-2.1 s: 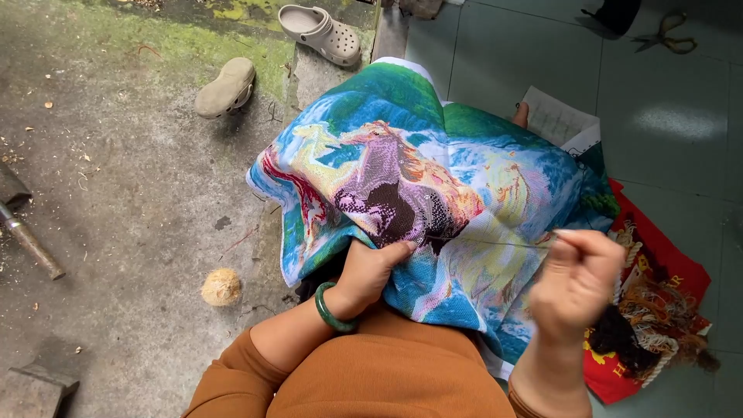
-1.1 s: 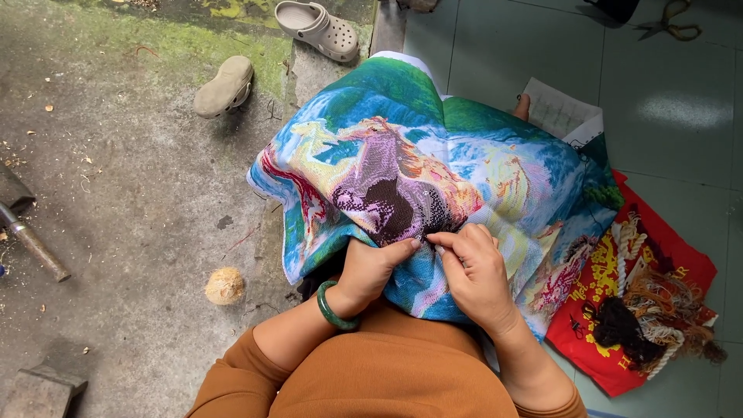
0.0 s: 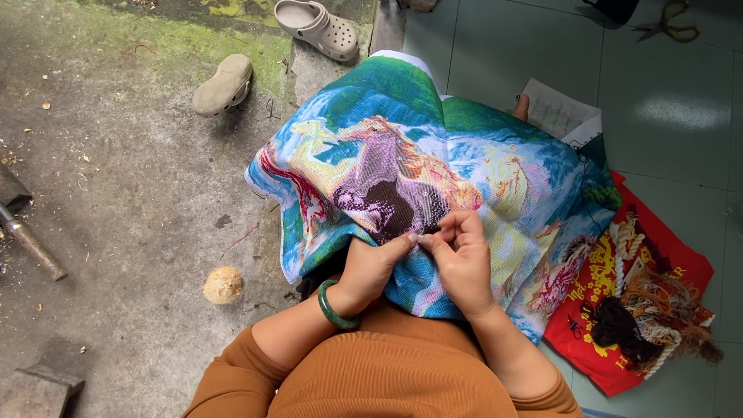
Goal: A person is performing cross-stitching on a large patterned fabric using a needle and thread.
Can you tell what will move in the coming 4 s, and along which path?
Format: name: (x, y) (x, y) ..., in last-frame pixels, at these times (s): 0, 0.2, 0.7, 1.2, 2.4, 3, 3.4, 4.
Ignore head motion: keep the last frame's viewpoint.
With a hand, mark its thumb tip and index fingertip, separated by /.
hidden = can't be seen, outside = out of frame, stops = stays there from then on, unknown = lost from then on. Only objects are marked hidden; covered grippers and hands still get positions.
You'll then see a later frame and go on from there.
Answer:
needle with dark thread: (417, 238) (411, 235) (568, 232) (431, 238) (425, 238) (424, 237) (424, 239) (418, 239)
right hand: (426, 236)/(443, 225) (420, 230)/(414, 230) (583, 242)/(580, 239) (440, 243)/(434, 240) (440, 243)/(430, 238) (437, 244)/(428, 239) (434, 243)/(429, 238) (425, 237)/(436, 230)

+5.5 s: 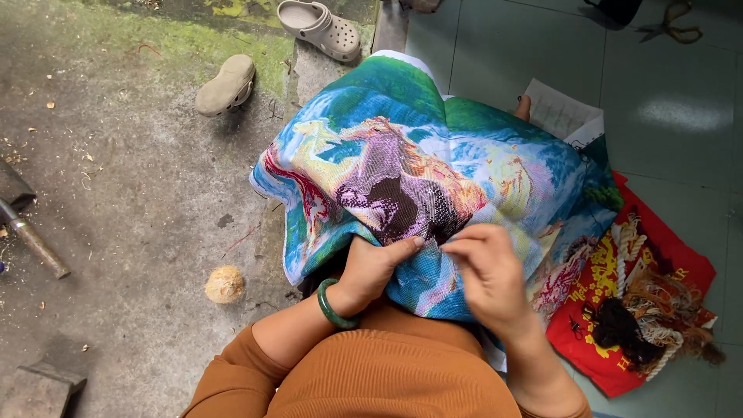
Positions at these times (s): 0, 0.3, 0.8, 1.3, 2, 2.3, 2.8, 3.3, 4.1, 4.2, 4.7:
needle with dark thread: (439, 246) (427, 239) stops
right hand: (456, 247)/(445, 245) (443, 248)/(433, 238) (443, 248)/(430, 237) (437, 243)/(433, 238) (431, 244)/(430, 241) (432, 245)/(428, 241) (429, 245)/(428, 241) (429, 243)/(429, 238) (427, 242)/(429, 242) (427, 242)/(428, 241) (431, 236)/(452, 225)

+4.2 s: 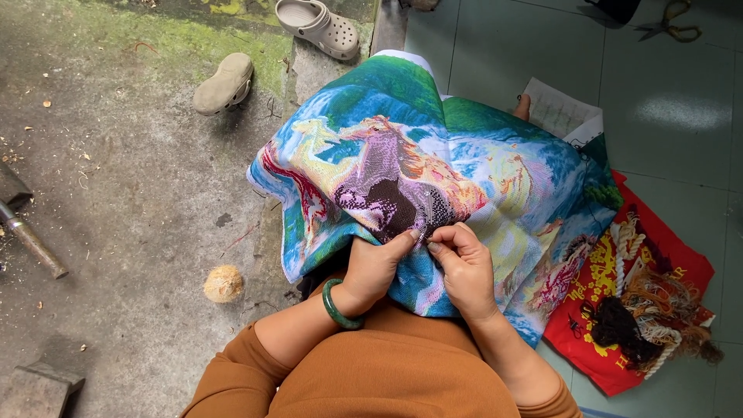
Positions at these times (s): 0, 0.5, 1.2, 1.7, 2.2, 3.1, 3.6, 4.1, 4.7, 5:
needle with dark thread: (424, 242) (423, 241) (574, 249) (424, 242) (426, 238) (428, 241) (425, 243) (422, 253) (427, 250) (426, 242)
left hand: (418, 231)/(403, 208) (420, 238)/(406, 213) (420, 249)/(412, 213) (423, 239)/(408, 213) (422, 237)/(407, 212) (421, 233)/(405, 210) (421, 234)/(405, 211) (419, 247)/(408, 217) (426, 240)/(410, 215) (426, 241)/(411, 216)
right hand: (427, 242)/(428, 241) (431, 236)/(452, 224) (590, 249)/(585, 259) (438, 249)/(430, 245) (440, 246)/(432, 239) (435, 245)/(432, 241) (429, 240)/(430, 239) (421, 262)/(420, 260) (443, 252)/(430, 253) (441, 253)/(430, 244)

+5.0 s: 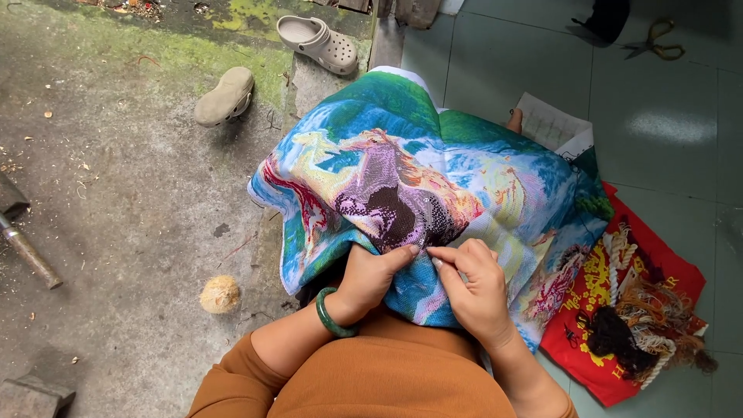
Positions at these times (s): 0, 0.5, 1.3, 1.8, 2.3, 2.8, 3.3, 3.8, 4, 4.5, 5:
needle with dark thread: (424, 250) (424, 249) (424, 249) (412, 260) (540, 232) (425, 250) (424, 248) (427, 248) (426, 249) (407, 240) (525, 245)
right hand: (439, 260)/(428, 251) (440, 259)/(428, 247) (431, 250)/(430, 245) (410, 255)/(413, 260) (549, 235)/(548, 236) (439, 259)/(429, 253) (439, 258)/(430, 249) (435, 252)/(431, 247) (432, 250)/(430, 248) (420, 241)/(410, 238) (542, 248)/(533, 249)

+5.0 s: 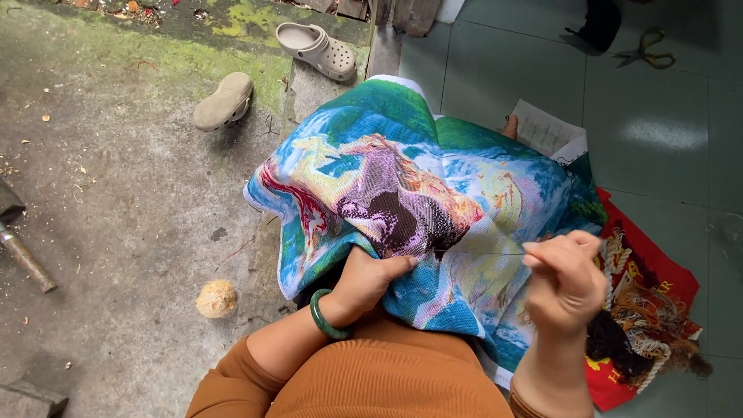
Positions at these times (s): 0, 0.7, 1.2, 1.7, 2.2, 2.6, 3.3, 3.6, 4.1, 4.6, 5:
needle with dark thread: (522, 247) (423, 253) (422, 253) (422, 253) (424, 257) (422, 256) (405, 256) (481, 258) (503, 238) (455, 226) (440, 253)
left hand: (416, 257)/(411, 230) (423, 255)/(409, 229) (421, 253)/(409, 230) (421, 257)/(408, 233) (418, 251)/(404, 229) (418, 249)/(404, 225) (418, 255)/(409, 230) (421, 263)/(411, 239) (427, 260)/(411, 227) (338, 301)/(343, 282) (441, 278)/(422, 259)
right hand: (538, 251)/(529, 252) (439, 263)/(429, 255) (439, 263)/(427, 252) (439, 261)/(427, 255) (432, 260)/(427, 255) (426, 256)/(426, 253) (412, 250)/(408, 258) (495, 266)/(483, 275) (539, 220)/(530, 223) (483, 225)/(479, 230) (449, 246)/(446, 252)

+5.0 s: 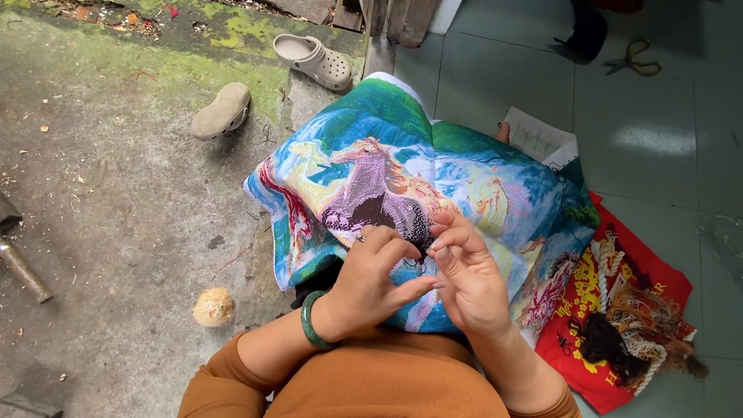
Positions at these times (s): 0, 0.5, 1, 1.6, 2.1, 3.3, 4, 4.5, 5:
needle with dark thread: (434, 252) (447, 273) (434, 269) (447, 253) (446, 248) (406, 272) (410, 257) stops
left hand: (435, 276)/(417, 258) (413, 267)/(409, 280) (424, 273)/(414, 278) (421, 273)/(433, 261) (428, 270)/(421, 270) (394, 242)/(396, 235) (406, 256)/(395, 233) stops
right hand: (442, 245)/(440, 251) (472, 277)/(469, 280) (429, 274)/(436, 274) (438, 258)/(442, 256) (476, 234)/(480, 236) (422, 281)/(409, 274) (427, 268)/(415, 258) stops

